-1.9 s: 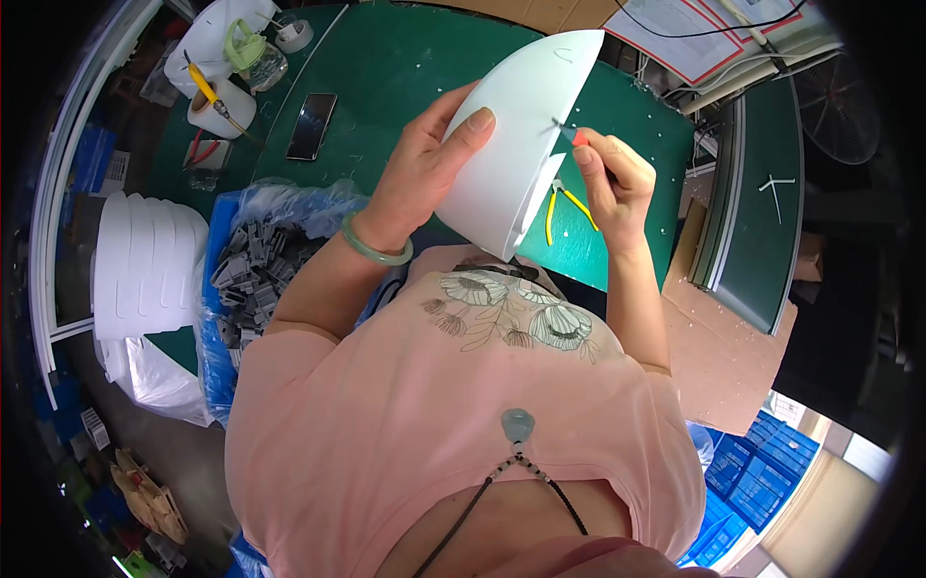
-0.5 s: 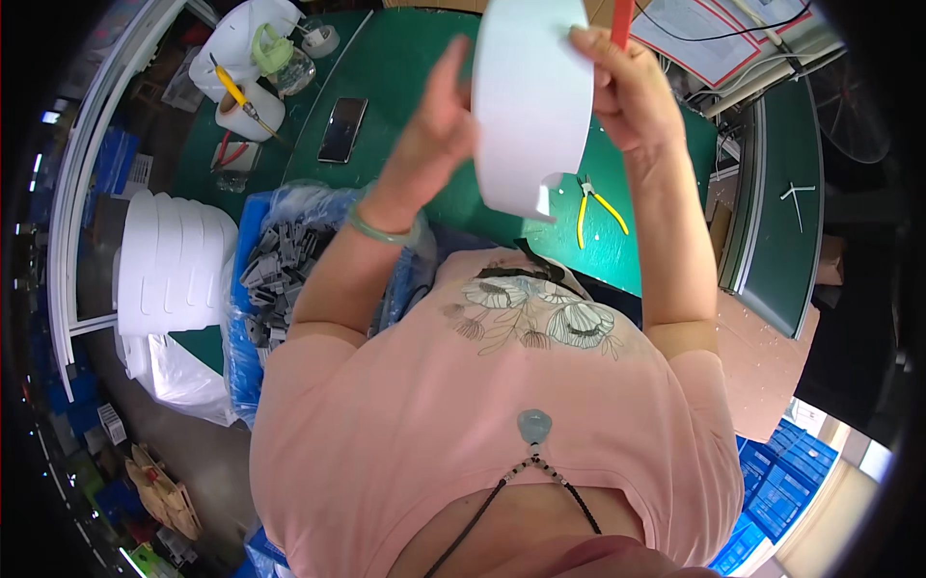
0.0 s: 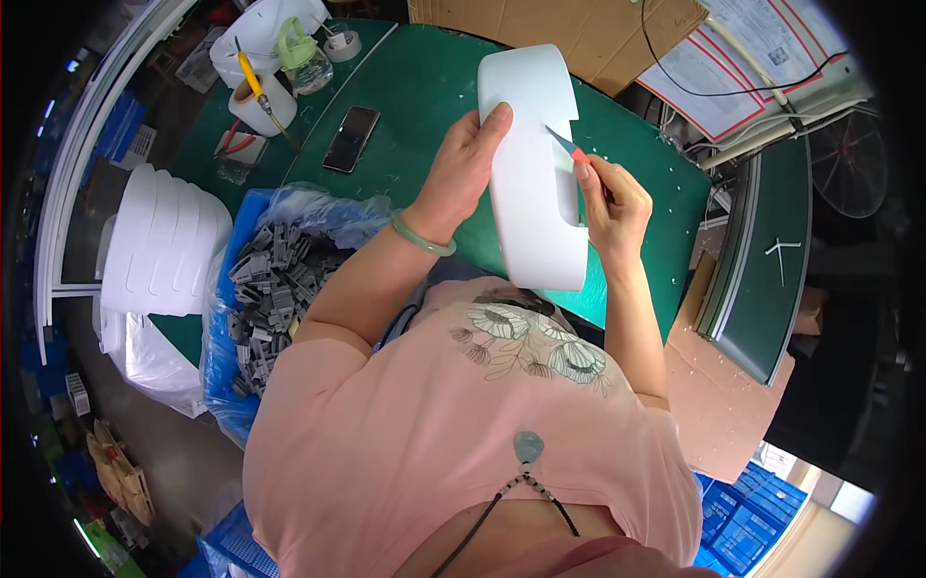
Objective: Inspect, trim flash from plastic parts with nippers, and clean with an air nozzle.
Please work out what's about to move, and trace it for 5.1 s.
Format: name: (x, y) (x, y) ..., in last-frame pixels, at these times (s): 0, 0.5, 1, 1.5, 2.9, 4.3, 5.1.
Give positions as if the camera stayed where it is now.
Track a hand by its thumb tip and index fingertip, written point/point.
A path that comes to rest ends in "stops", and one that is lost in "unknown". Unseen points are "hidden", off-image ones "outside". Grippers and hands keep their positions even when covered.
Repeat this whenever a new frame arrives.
white U-shaped plastic part: (527, 181) (491, 165) (439, 256) (358, 275) (346, 293) (329, 286) (346, 256)
red-handled trimming knife: (576, 153) (618, 190) (603, 178) (633, 152) (601, 207) (607, 193) (645, 234)
left hand: (503, 102)/(520, 117) (416, 92)/(457, 81) (417, 204)/(487, 298) (552, 203)/(558, 181) (544, 226)/(556, 193) (533, 233)/(550, 192) (516, 240)/(542, 225)
right hand: (582, 164)/(588, 159) (625, 189)/(610, 186) (601, 178)/(565, 177) (598, 137)/(584, 136) (609, 215)/(610, 201) (612, 202)/(610, 193) (631, 221)/(640, 212)

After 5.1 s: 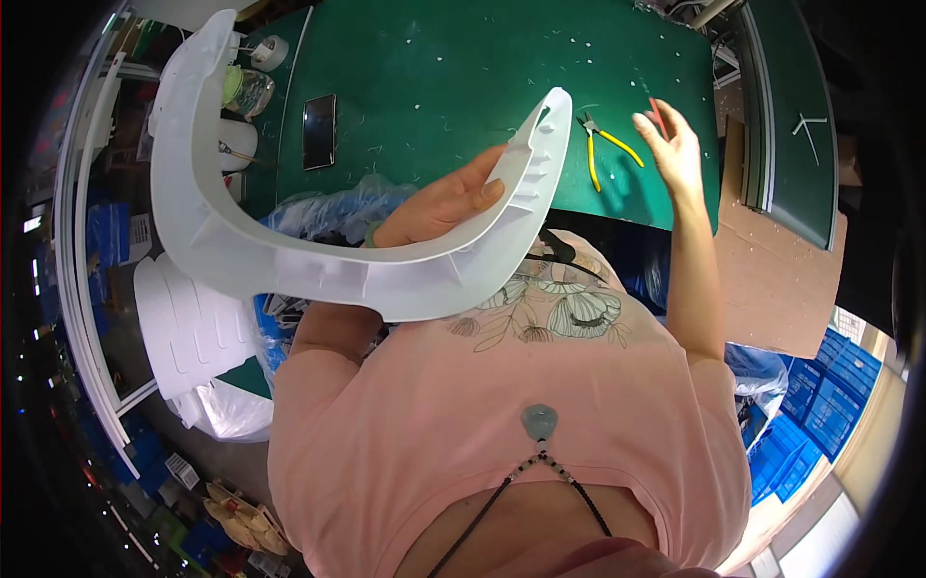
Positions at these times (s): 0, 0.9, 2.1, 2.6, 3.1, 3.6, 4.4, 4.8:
white U-shaped plastic part: (340, 275) (600, 219) (504, 160) stops
red-handled trimming knife: (657, 116) (705, 258) hidden (636, 152) (541, 147) (618, 73) (583, 81) (598, 78)
grey plastic insert: hidden hidden (755, 309) (563, 182) (521, 188) (605, 78) (583, 74) (599, 70)
grey plastic insert: hidden hidden hidden hidden hidden (346, 273) (524, 127) (527, 128)
left hand: (510, 180)/(536, 148) (580, 238)/(594, 208) (612, 238)/(608, 218) (564, 202)/(550, 185) (451, 204)/(457, 200) (354, 274)/(343, 267) (516, 118)/(511, 107) (522, 118)/(512, 116)
right hand: (636, 106)/(644, 92) (693, 251)/(681, 248) (753, 316)/(753, 306) (612, 167)/(603, 157) (539, 182)/(534, 168) (600, 77)/(619, 88) (580, 89)/(601, 88) (594, 80)/(612, 76)

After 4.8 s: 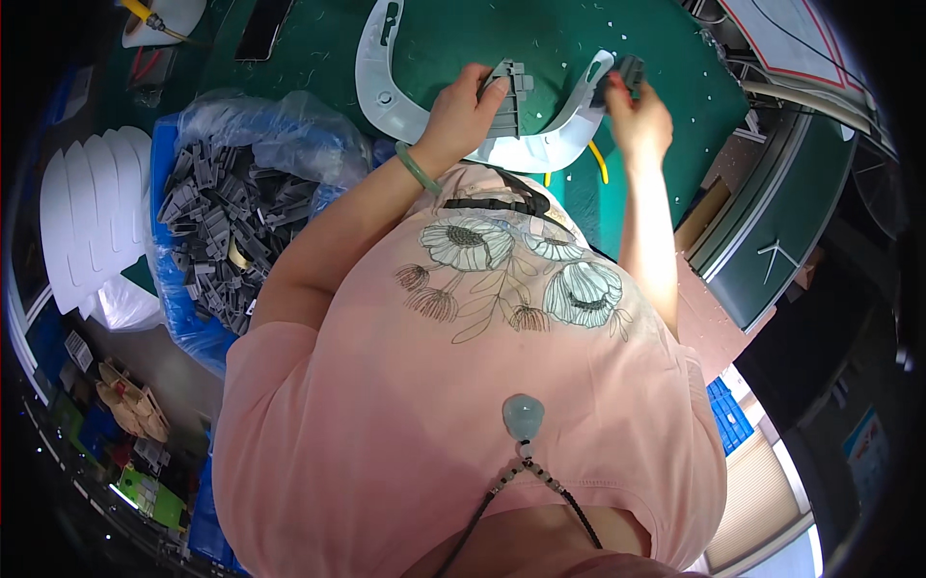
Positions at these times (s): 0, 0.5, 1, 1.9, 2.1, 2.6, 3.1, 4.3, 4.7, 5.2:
white U-shaped plastic part: (499, 152) (499, 152) (496, 154) (422, 125) (422, 125) (467, 143) (460, 142) (409, 126) (475, 131) (481, 111)
red-handled trimming knife: (615, 81) (607, 94) (592, 90) (571, 81) (565, 76) hidden hidden (651, 103) (673, 130) (660, 202)
grey plastic insert: (622, 78) (613, 85) (606, 81) (600, 68) (600, 68) (589, 76) (585, 74) (608, 132) (653, 120) (615, 117)
grey plastic insert: (505, 95) (507, 98) (507, 99) (527, 106) (479, 76) (365, 14) (365, 32) (341, 31) outside (324, 25)
left hand: (505, 84)/(495, 74) (506, 81)/(492, 76) (506, 85)/(491, 78) (523, 113)/(525, 97) (483, 87)/(474, 71) (381, 25)/(351, 27) (380, 43)/(347, 33) (620, 145)/(641, 88) (453, 175)/(448, 188) (466, 127)/(458, 96)
right hand: (610, 83)/(631, 86) (595, 93)/(615, 95) (589, 94)/(612, 94) (531, 95)/(524, 84) (570, 68)/(569, 57) (567, 76)/(597, 66) (563, 75)/(594, 65) (618, 99)/(611, 101) (641, 103)/(630, 100) (643, 184)/(626, 174)

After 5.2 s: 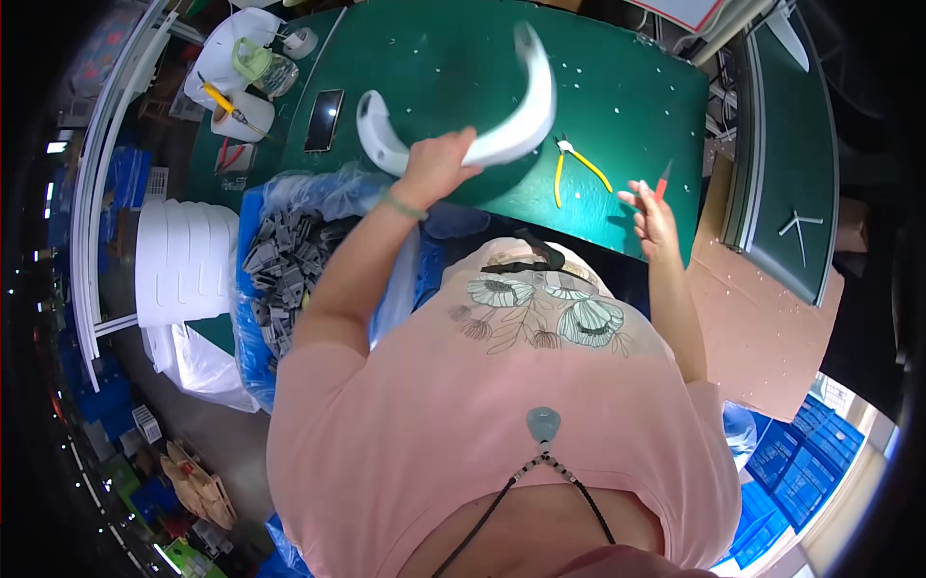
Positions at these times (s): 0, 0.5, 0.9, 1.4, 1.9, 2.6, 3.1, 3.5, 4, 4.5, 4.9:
white U-shaped plastic part: (485, 149) (510, 194) (420, 264) (233, 322) (253, 321) (135, 294) (125, 255) (129, 253) (139, 254) (137, 261) (140, 250)
red-handled trimming knife: (661, 185) (654, 163) (643, 218) hidden hidden hidden hidden hidden hidden hidden hidden
grey plastic insert: (557, 102) (485, 101) (406, 108) (134, 259) hidden hidden hidden hidden hidden hidden hidden
grey plastic insert: (366, 105) (355, 121) (267, 241) (141, 354) (181, 313) hidden hidden hidden hidden hidden hidden
yellow air blow gun: (218, 98) (218, 98) (218, 98) (218, 98) (218, 98) (218, 98) (218, 98) (218, 98) (228, 94) (206, 19) (217, 202)
left hand: (480, 166)/(466, 143) (488, 208)/(489, 190) (416, 283)/(409, 258) (244, 338)/(230, 321) (270, 308)/(240, 306) (151, 320)/(128, 305) (125, 278)/(109, 270) (133, 289)/(121, 273) (121, 285)/(120, 293) (119, 265)/(124, 269) (119, 247)/(124, 252)
right hand: (643, 180)/(631, 183) (644, 166)/(652, 154) (468, 88)/(441, 106) (292, 136)/(288, 136) (177, 260)/(186, 277) (272, 148)/(273, 150) (291, 137)/(293, 144) (274, 124)/(276, 130) (235, 107)/(250, 92) (228, 14)/(217, 14) (248, 191)/(257, 173)

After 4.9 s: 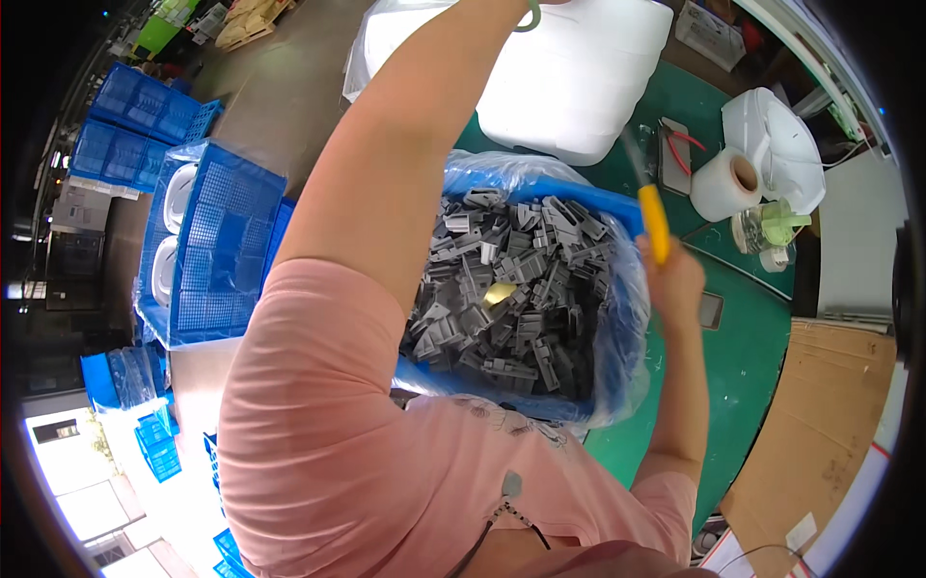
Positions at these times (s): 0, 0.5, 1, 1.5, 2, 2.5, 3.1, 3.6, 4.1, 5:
yellow air blow gun: (654, 220) (680, 257) (714, 195) (722, 182) (715, 177) (718, 184) (715, 182) (731, 200) (715, 385) (699, 309)
left hand: outside outside outside outside (560, 36)/outside (568, 18)/outside (582, 25)/outside (567, 17)/outside outside outside
right hand: (647, 234)/(662, 238) (668, 273)/(688, 288) (680, 213)/(691, 226) (699, 192)/(678, 205) (698, 196)/(677, 202) (698, 203)/(679, 208) (696, 204)/(678, 210) (710, 218)/(694, 219) (712, 378)/(708, 372) (585, 34)/(598, 31)

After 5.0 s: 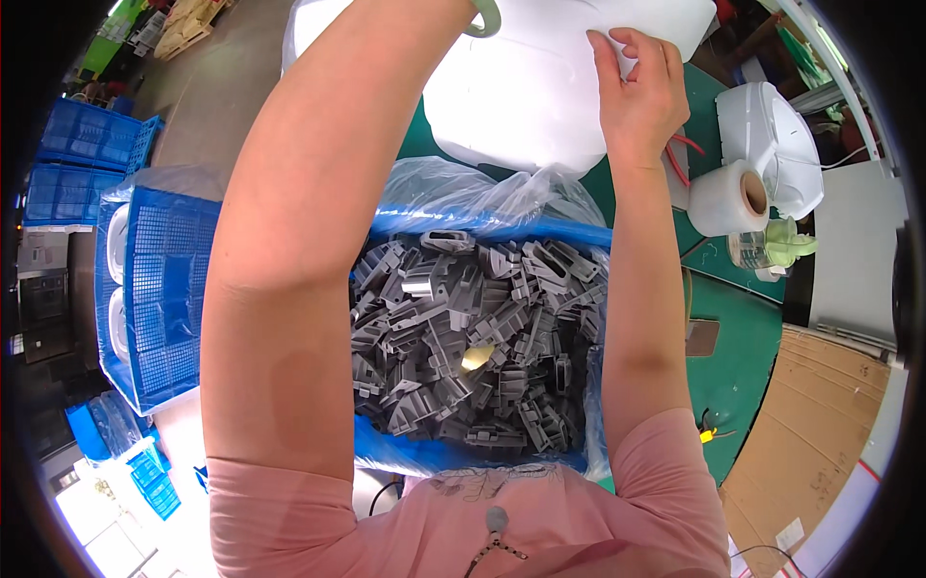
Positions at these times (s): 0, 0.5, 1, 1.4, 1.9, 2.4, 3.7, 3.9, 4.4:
yellow air blow gun: (708, 433) (701, 425) (698, 422) (715, 425) (786, 395) (845, 382) (778, 253) (767, 228) (726, 143)
right hand: (592, 36)/(614, 33) (586, 292)/(593, 294) (707, 425)/(694, 432) (707, 403)/(700, 407) (772, 366)/(754, 317) (839, 323)/(847, 285) (728, 261)/(722, 271) (714, 237)/(707, 255) (662, 130)/(652, 161)

